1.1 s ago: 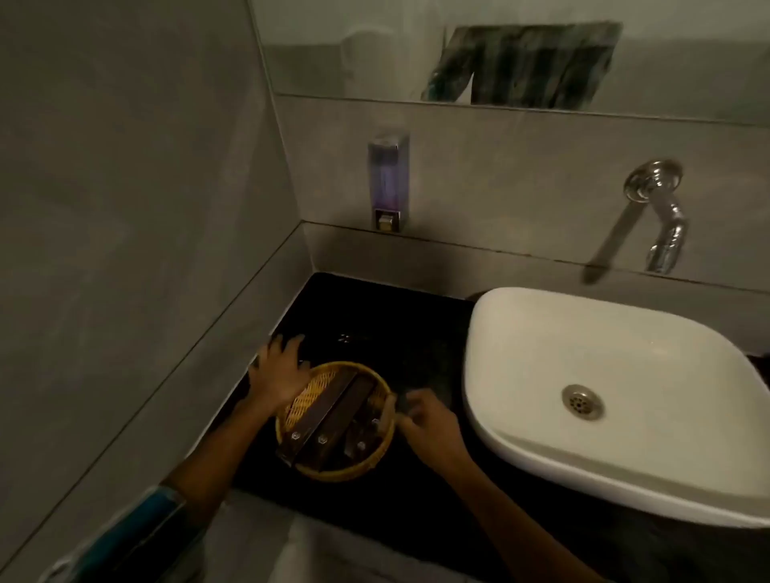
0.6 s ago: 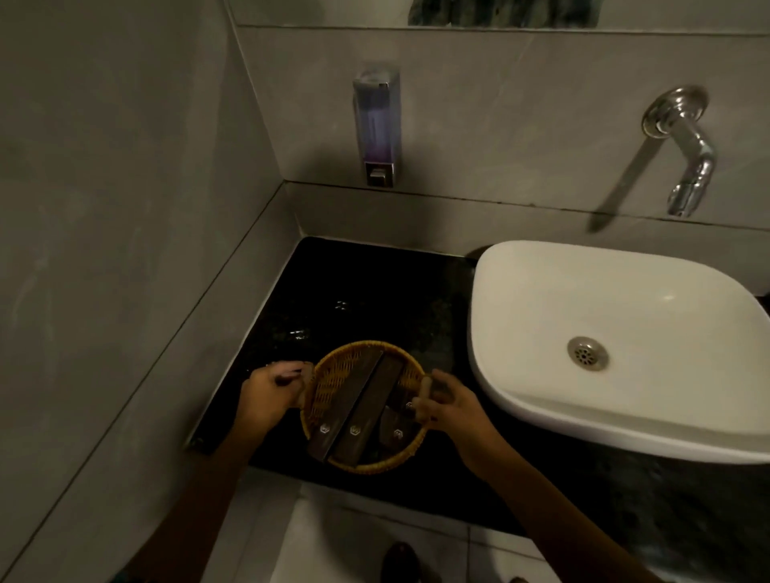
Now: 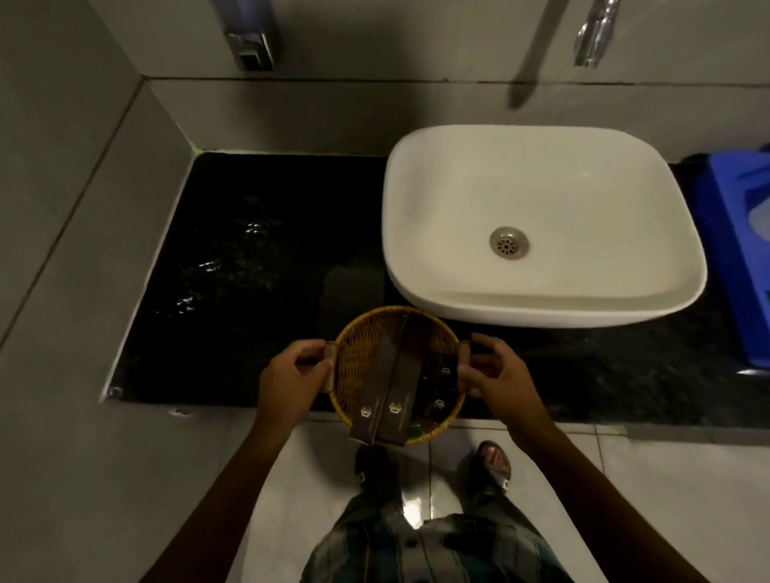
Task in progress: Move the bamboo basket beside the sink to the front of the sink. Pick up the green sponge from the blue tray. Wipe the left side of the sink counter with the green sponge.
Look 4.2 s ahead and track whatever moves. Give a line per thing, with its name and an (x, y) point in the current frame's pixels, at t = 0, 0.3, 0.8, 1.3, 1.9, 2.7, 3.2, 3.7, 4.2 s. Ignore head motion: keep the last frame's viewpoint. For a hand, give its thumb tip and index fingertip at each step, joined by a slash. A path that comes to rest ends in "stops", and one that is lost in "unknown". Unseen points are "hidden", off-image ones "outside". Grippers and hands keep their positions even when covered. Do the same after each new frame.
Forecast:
green sponge cloth: hidden outside outside outside (671, 251) (207, 339) (168, 322) (156, 311) (257, 303)
left hand: (330, 359)/(321, 338) (467, 313)/(470, 286) outside outside (677, 226)/(651, 212) (205, 319)/(183, 305) (210, 290)/(170, 283) (206, 300)/(165, 282) (295, 308)/(281, 282)
right hand: (464, 368)/(475, 338) (612, 354)/(614, 341) outside outside (692, 240)/(671, 217) (269, 269)/(284, 259) (325, 241)/(352, 222) (326, 240)/(352, 220) (345, 289)/(356, 269)

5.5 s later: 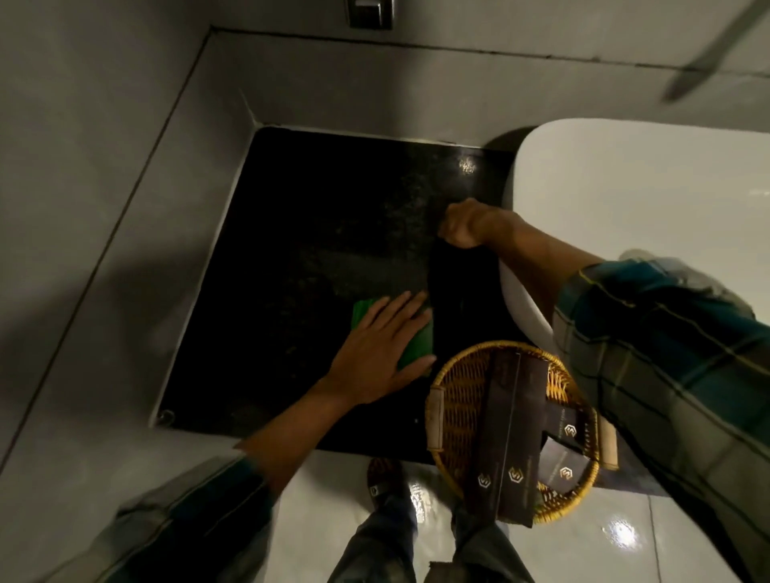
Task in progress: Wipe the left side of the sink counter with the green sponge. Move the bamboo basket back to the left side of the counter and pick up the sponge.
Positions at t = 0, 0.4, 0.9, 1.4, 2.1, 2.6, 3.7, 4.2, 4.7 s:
green sponge cloth: (393, 332) (427, 307) (321, 196) (454, 178) (392, 225) (383, 229) (383, 229) (382, 217) (670, 197)
left hand: (430, 353)/(424, 309) (454, 332)/(448, 292) (347, 202)/(328, 175) (467, 195)/(474, 166) (411, 242)/(409, 207) (441, 363)/(436, 363) (267, 293)/(252, 273) (334, 274)/(330, 245) (642, 206)/(603, 166)
right hand: (448, 228)/(446, 229) (448, 228)/(450, 228) (442, 284)/(447, 230) (437, 303)/(443, 224) (432, 292)/(436, 231) (636, 429)/(636, 414) (410, 246)/(424, 244) (385, 208)/(401, 205) (751, 184)/(747, 185)

